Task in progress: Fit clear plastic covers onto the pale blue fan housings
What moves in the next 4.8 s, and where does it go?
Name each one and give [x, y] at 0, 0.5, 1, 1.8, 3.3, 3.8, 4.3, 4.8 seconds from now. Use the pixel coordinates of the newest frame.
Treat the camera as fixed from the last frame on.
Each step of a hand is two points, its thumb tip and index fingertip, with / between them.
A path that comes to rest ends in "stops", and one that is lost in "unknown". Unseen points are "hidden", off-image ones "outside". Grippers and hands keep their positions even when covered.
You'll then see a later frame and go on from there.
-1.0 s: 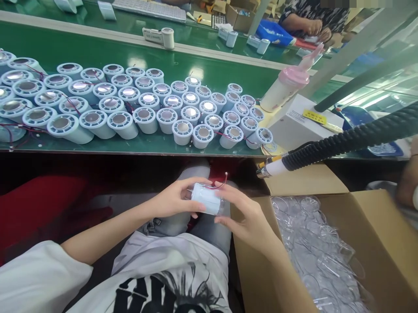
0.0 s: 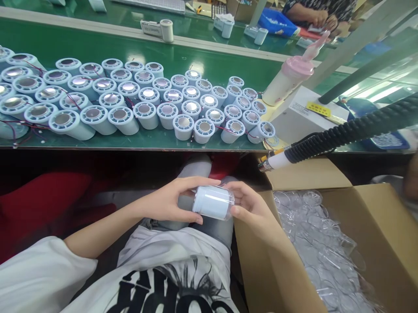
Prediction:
pale blue fan housing: [212, 202] [213, 204] [210, 207] [208, 201] [165, 47] [149, 30] stops
clear plastic cover: [217, 203] [218, 205] [216, 209] [212, 202] [166, 50] [151, 35] stops
pale blue fan housing: hidden hidden hidden hidden hidden [116, 120] [136, 155] [176, 199]
clear plastic cover: hidden hidden hidden hidden hidden hidden [220, 201] [198, 183]
left hand: [203, 225]/[220, 183] [200, 227]/[220, 185] [200, 232]/[219, 183] [203, 219]/[214, 181] [181, 41]/[176, 43] [131, 128]/[108, 121] [132, 159]/[134, 144] [182, 157]/[187, 196]
right hand: [228, 207]/[224, 191] [231, 187]/[223, 199] [231, 195]/[223, 200] [220, 204]/[221, 187] [276, 210]/[273, 197] unknown

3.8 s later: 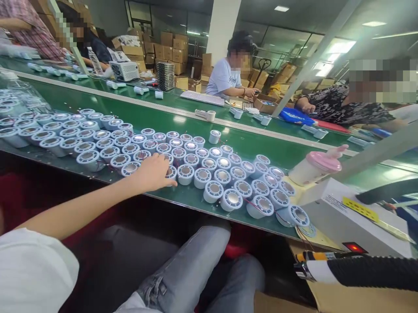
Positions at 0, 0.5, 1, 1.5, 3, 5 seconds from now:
pale blue fan housing: [169, 174] [179, 213] [204, 275] [217, 256] [226, 281] [219, 129]
clear plastic cover: hidden [251, 302] [227, 261] [233, 266] [232, 285] [219, 130]
left hand: [177, 182]/[164, 173] [176, 215]/[178, 199] [215, 224]/[211, 274] [220, 273]/[224, 244] [210, 311]/[237, 258] [238, 136]/[231, 142]

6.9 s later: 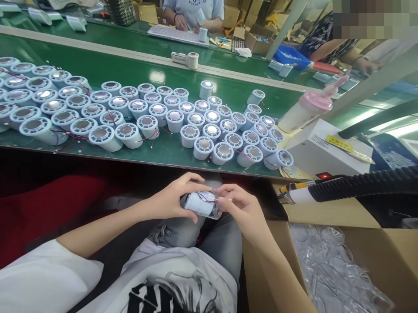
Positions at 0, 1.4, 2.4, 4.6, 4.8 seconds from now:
pale blue fan housing: [201, 203] [203, 211] [204, 209] [226, 84] [226, 84]
clear plastic cover: [210, 205] [209, 213] [208, 210] [226, 86] [226, 86]
pale blue fan housing: hidden hidden hidden [158, 138] [183, 201]
clear plastic cover: hidden hidden hidden [232, 218] [209, 197]
left hand: [200, 223]/[212, 191] [193, 233]/[213, 195] [193, 228]/[214, 188] [156, 121]/[162, 132] [197, 184]/[191, 195]
right hand: [218, 197]/[220, 210] [222, 203]/[216, 203] [216, 222]/[211, 196] [238, 235]/[227, 207] [212, 208]/[198, 188]

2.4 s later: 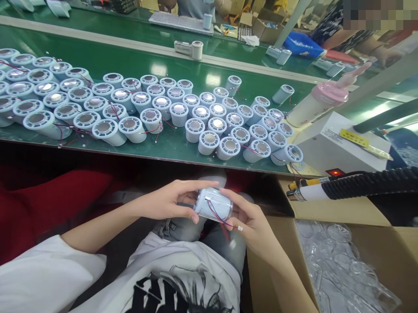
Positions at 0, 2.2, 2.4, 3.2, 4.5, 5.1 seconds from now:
pale blue fan housing: [213, 204] [238, 69] stops
clear plastic cover: [216, 206] [237, 72] stops
pale blue fan housing: hidden [162, 131] [188, 196] [209, 195] [212, 208] [213, 208]
clear plastic cover: hidden [239, 214] [215, 192] [220, 199] [218, 209] [219, 209]
left hand: [199, 223]/[221, 183] [161, 113]/[166, 125] [203, 179]/[197, 190] [209, 216]/[220, 182] [201, 231]/[224, 190] [201, 227]/[225, 192]
right hand: [224, 218]/[217, 191] [245, 231]/[234, 202] [217, 203]/[204, 183] [230, 192]/[230, 208] [229, 222]/[226, 198] [233, 194]/[219, 205]

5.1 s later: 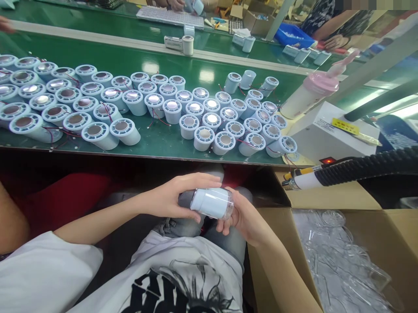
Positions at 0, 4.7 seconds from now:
pale blue fan housing: [210, 203] [215, 88]
clear plastic cover: [216, 203] [217, 89]
left hand: [200, 222]/[222, 186] [196, 61]/[195, 71]
right hand: [229, 188]/[217, 200] [291, 209]/[262, 204]

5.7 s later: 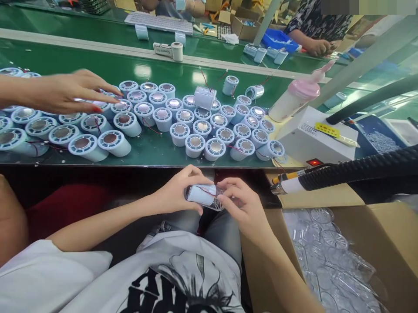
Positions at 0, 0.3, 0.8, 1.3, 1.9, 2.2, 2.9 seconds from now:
pale blue fan housing: [202, 194] [204, 197] [203, 200] [204, 200] [206, 205] stops
clear plastic cover: [212, 198] [210, 198] [209, 202] [211, 202] [212, 205] [210, 207] [209, 205]
left hand: [206, 215]/[213, 184] [204, 214]/[213, 182] [198, 222]/[214, 180] [196, 224]/[214, 180] [196, 226]/[218, 187] [194, 227]/[216, 188] [196, 222]/[212, 187]
right hand: [219, 195]/[220, 206] [225, 192]/[224, 199] [213, 220]/[215, 193] [214, 222]/[218, 194] [219, 219]/[220, 193] [221, 206]/[217, 196] [221, 190]/[210, 207]

